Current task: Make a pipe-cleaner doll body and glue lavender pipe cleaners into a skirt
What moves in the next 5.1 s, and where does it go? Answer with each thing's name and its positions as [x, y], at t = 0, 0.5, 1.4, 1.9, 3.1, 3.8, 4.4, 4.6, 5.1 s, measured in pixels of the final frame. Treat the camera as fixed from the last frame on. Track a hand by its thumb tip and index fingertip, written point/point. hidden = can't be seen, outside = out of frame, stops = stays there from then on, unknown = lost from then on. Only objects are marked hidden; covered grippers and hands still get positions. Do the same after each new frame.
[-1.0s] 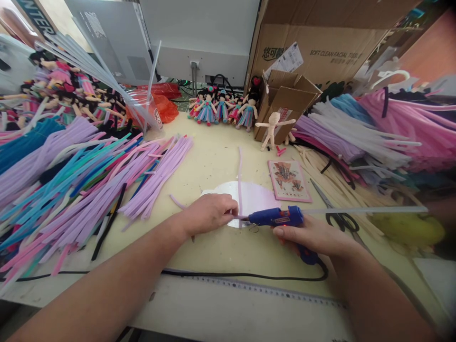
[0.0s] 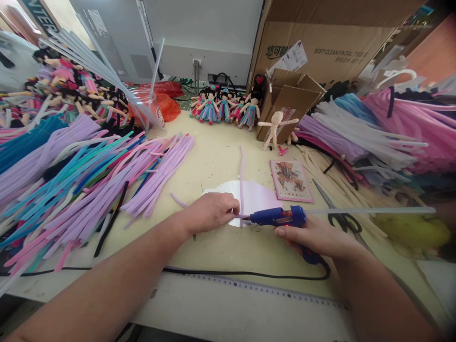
left hand: [234, 215]/[236, 218] [234, 214]/[235, 217] [225, 212]/[228, 217] [225, 212]/[228, 217] [227, 215]/[230, 220] [228, 214]/[231, 220] [233, 216]/[239, 218] [235, 218]/[242, 220] [234, 220]/[244, 223]

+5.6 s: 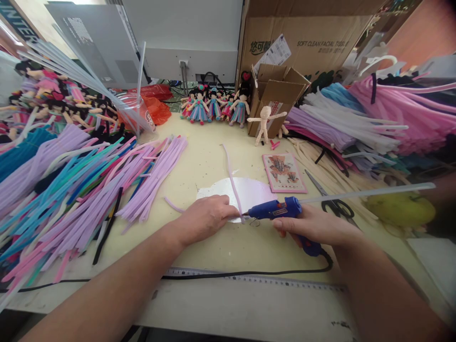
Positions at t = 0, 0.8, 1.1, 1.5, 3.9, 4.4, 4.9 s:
curved lavender pipe cleaner: [181, 210] [179, 210] [179, 210] [180, 211] [203, 217] stops
right hand: [268, 222]/[282, 233] [269, 220]/[276, 227] [267, 222]/[274, 229] [265, 222]/[274, 230] [262, 220]/[280, 237] stops

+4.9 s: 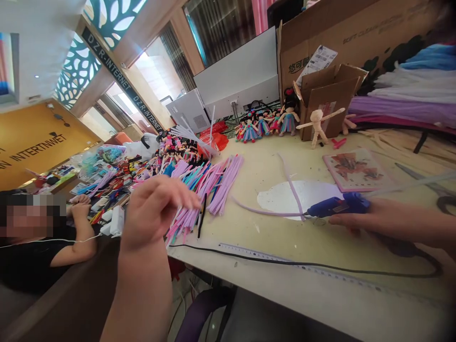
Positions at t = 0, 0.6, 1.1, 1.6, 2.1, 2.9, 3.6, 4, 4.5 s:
blue hot glue gun: [345, 206] [347, 201] [349, 202] [347, 202] [346, 204] [344, 204] [347, 203] [352, 203] [358, 203]
straight lavender pipe cleaner: hidden hidden [195, 182] [194, 180] [236, 188] [240, 197] [240, 202] [243, 205] [245, 202]
right hand: [325, 212]/[356, 234] [327, 210]/[354, 228] [328, 211]/[354, 229] [329, 211]/[352, 228] [327, 213]/[350, 230] [327, 213]/[352, 232] [329, 214]/[353, 230] [333, 213]/[346, 227] [338, 212]/[356, 228]

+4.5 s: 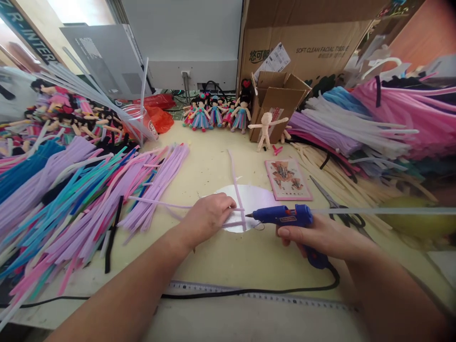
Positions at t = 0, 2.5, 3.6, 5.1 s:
straight lavender pipe cleaner: [182, 207] [174, 210] [174, 219] [176, 220]
left hand: [231, 209]/[236, 212] [233, 211]/[225, 211] [234, 216]/[235, 221] [235, 218]/[235, 222]

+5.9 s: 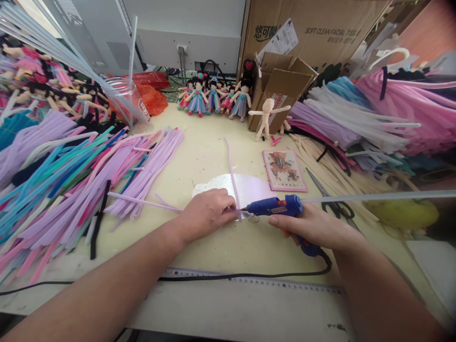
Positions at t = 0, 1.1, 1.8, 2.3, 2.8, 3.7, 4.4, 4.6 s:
right hand: [264, 216]/[284, 229] [263, 218]/[283, 230] [261, 217]/[282, 231] [264, 220]/[285, 234] [263, 219]/[282, 233] [257, 219]/[275, 230] stops

